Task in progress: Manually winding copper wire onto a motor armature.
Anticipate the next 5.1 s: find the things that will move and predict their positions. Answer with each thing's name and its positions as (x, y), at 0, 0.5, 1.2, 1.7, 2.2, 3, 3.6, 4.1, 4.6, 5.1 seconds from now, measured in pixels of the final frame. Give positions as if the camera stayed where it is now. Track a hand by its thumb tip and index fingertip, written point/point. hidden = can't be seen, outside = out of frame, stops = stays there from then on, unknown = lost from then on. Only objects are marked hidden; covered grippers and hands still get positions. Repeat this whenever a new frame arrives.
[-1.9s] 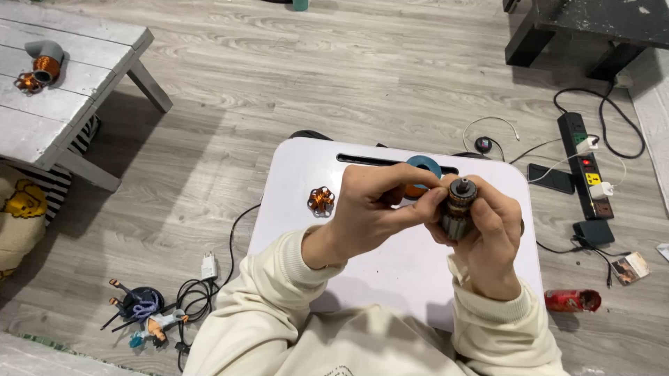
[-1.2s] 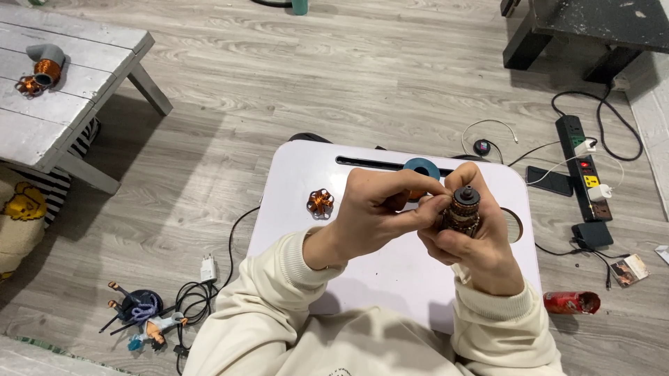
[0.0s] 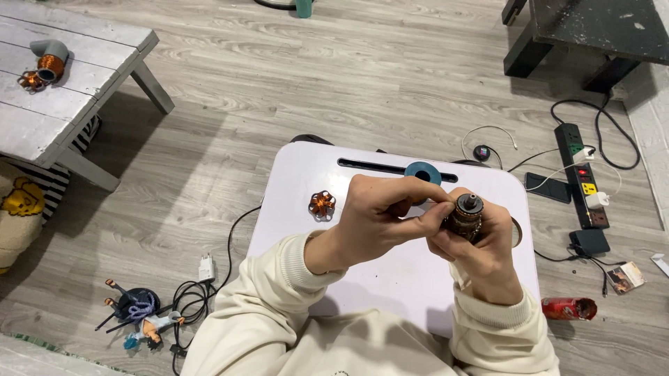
motor armature with copper windings: (465, 217) (468, 217) (462, 206) (468, 227) (467, 218) (471, 213) (471, 214) (464, 208) (459, 204) (471, 214)
right hand: (433, 232)/(433, 227) (443, 237)/(437, 216) (464, 216)/(440, 195) (439, 244)/(449, 224) (460, 249)/(460, 211) (475, 217)/(447, 213) (460, 214)/(447, 223) (460, 217)/(475, 185) (469, 204)/(462, 179) (483, 214)/(475, 198)

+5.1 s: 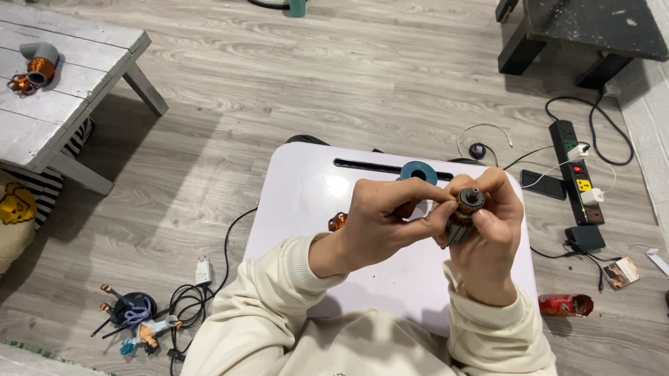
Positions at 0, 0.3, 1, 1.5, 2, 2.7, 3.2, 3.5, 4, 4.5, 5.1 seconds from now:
motor armature with copper windings: (465, 212) (464, 209) (453, 197) (460, 207) (461, 209) (454, 198) (464, 211) stops
left hand: (448, 204)/(452, 201) (446, 204)/(448, 196) (441, 191)/(443, 191) (444, 199)/(446, 195) (444, 202)/(446, 196) (438, 191)/(443, 191) (446, 204)/(449, 203) (448, 206)/(450, 203) stops
right hand: (477, 211)/(469, 196) (461, 216)/(462, 192) (444, 207)/(445, 183) (473, 206)/(451, 190) (463, 212)/(452, 194) (454, 205)/(446, 180) (474, 210)/(458, 193) (472, 214)/(458, 196) (480, 211)/(457, 194) (473, 219)/(452, 181) (474, 216)/(445, 195)

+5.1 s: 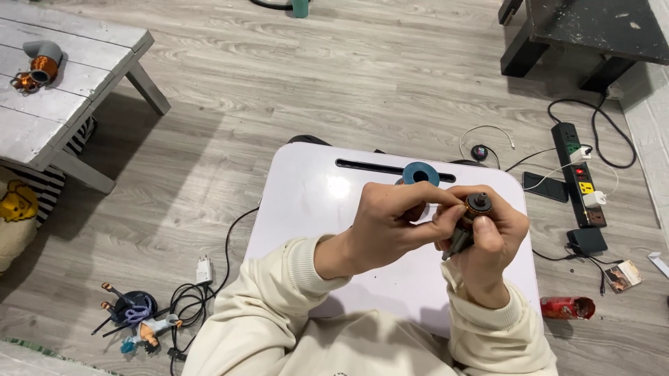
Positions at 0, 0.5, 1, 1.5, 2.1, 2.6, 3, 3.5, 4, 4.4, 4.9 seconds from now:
motor armature with copper windings: (470, 217) (472, 222) (472, 221) (463, 208) (462, 214) (479, 228) (463, 216) (463, 207) (457, 206) (463, 213) (467, 223)
left hand: (457, 207)/(458, 204) (457, 211)/(458, 209) (457, 214)/(460, 207) (454, 203)/(456, 200) (448, 204)/(450, 200) (457, 223)/(457, 213) (444, 212)/(444, 199) (448, 204)/(454, 199) (444, 196)/(448, 193) (451, 203)/(454, 198) (447, 208)/(450, 203)
right hand: (479, 220)/(449, 198) (475, 225)/(445, 205) (477, 222)/(473, 195) (459, 211)/(447, 175) (476, 213)/(444, 171) (446, 241)/(445, 178) (435, 242)/(470, 197) (450, 230)/(459, 196) (473, 209)/(442, 193) (474, 216)/(439, 209) (434, 240)/(442, 217)

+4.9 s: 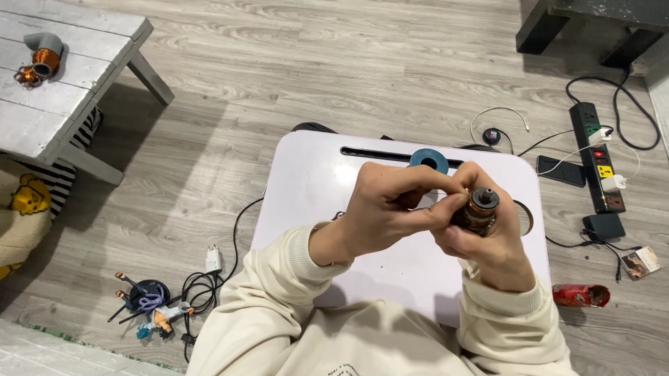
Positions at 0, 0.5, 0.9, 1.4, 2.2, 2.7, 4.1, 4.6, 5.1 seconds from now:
left hand: (458, 196)/(460, 191) (467, 211)/(466, 190) (461, 191)/(466, 181) (460, 194)/(464, 191) (464, 201)/(469, 194) (469, 210)/(474, 203) (462, 204)/(472, 194) (462, 201)/(469, 189) (463, 206)/(469, 202)
right hand: (443, 229)/(452, 205) (482, 233)/(474, 192) (441, 218)/(454, 210) (499, 219)/(462, 199) (494, 222)/(462, 222) (490, 229)/(470, 228) (491, 215)/(456, 202) (491, 216)/(452, 202) (485, 220)/(450, 213)

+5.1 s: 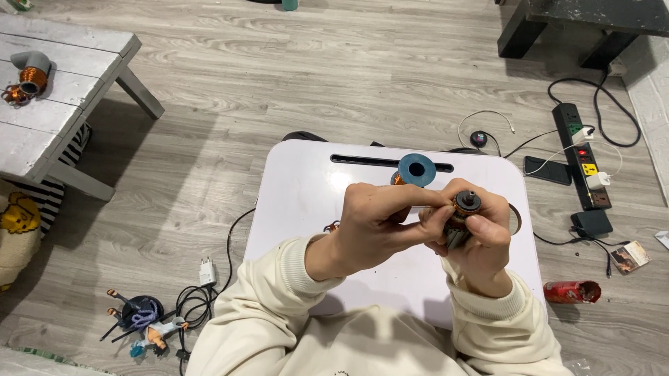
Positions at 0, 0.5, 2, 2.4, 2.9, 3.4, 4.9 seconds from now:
motor armature with copper windings: (462, 216) (462, 215) (451, 205) (456, 205) (460, 211) (460, 207) (453, 208)
left hand: (444, 209)/(449, 205) (445, 206)/(445, 203) (442, 201)/(444, 196) (438, 198)/(440, 195) (443, 206)/(445, 204) (442, 204)/(439, 202) (432, 198)/(432, 196)
right hand: (466, 222)/(434, 216) (460, 218)/(436, 217) (451, 211)/(455, 183) (467, 203)/(444, 183) (464, 215)/(446, 194) (443, 217)/(461, 184) (439, 222)/(468, 182)

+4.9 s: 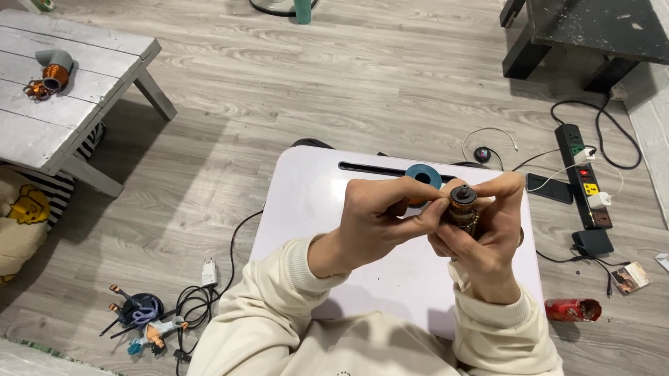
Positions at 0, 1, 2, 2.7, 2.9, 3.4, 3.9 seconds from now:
motor armature with copper windings: (461, 210) (457, 205) (461, 204) (461, 195) (459, 196) (455, 198) (460, 192)
left hand: (441, 199)/(442, 197) (443, 197)/(444, 193) (446, 189)/(449, 186) (442, 199)/(442, 187) (435, 184)/(438, 181) (437, 189)/(438, 184) (436, 205)/(435, 184)
right hand: (446, 223)/(476, 185) (472, 205)/(460, 187) (437, 219)/(432, 182) (452, 209)/(448, 175) (461, 208)/(442, 179) (449, 214)/(461, 185) (463, 211)/(455, 179)

